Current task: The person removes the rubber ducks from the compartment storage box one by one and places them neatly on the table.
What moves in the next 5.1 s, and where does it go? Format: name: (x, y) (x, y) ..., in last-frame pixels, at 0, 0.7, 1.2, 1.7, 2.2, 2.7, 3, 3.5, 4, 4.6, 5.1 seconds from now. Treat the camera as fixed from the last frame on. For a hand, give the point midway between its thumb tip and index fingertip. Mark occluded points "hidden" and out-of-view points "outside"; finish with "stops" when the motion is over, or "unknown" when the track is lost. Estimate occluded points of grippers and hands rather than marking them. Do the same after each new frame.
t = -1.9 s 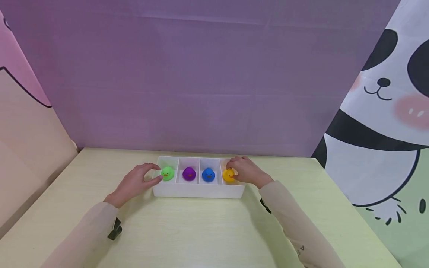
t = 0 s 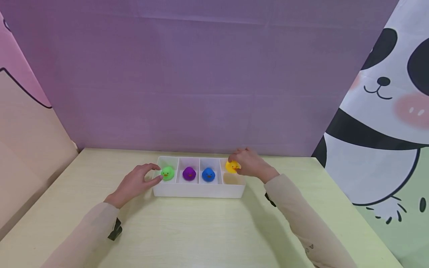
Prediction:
yellow rubber duck: (232, 167) (238, 160) (248, 162) (252, 172) (252, 181) stops
right hand: (240, 166) (246, 160) (255, 162) (260, 171) (259, 179) (259, 180) (259, 180) (260, 175) (254, 168) (240, 166) (226, 166)

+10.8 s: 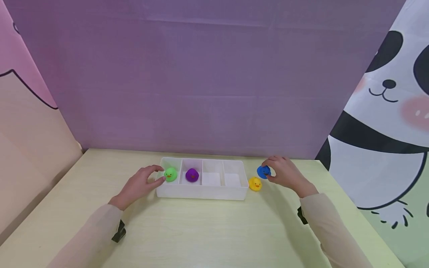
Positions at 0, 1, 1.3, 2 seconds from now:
blue rubber duck: (263, 172) (270, 184) stops
right hand: (270, 171) (277, 183) stops

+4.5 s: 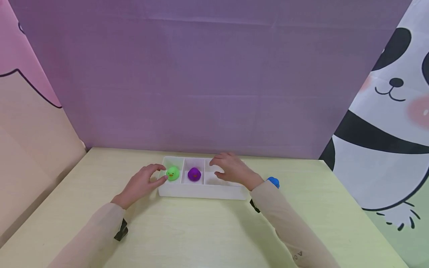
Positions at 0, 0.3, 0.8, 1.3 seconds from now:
right hand: (222, 168) (213, 168) (205, 169) (202, 171)

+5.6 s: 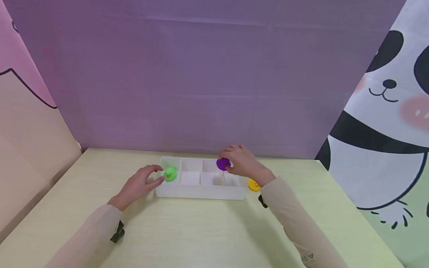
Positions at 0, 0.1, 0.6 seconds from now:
purple rubber duck: (223, 164) (227, 164) (244, 164)
right hand: (231, 164) (234, 164) (252, 164)

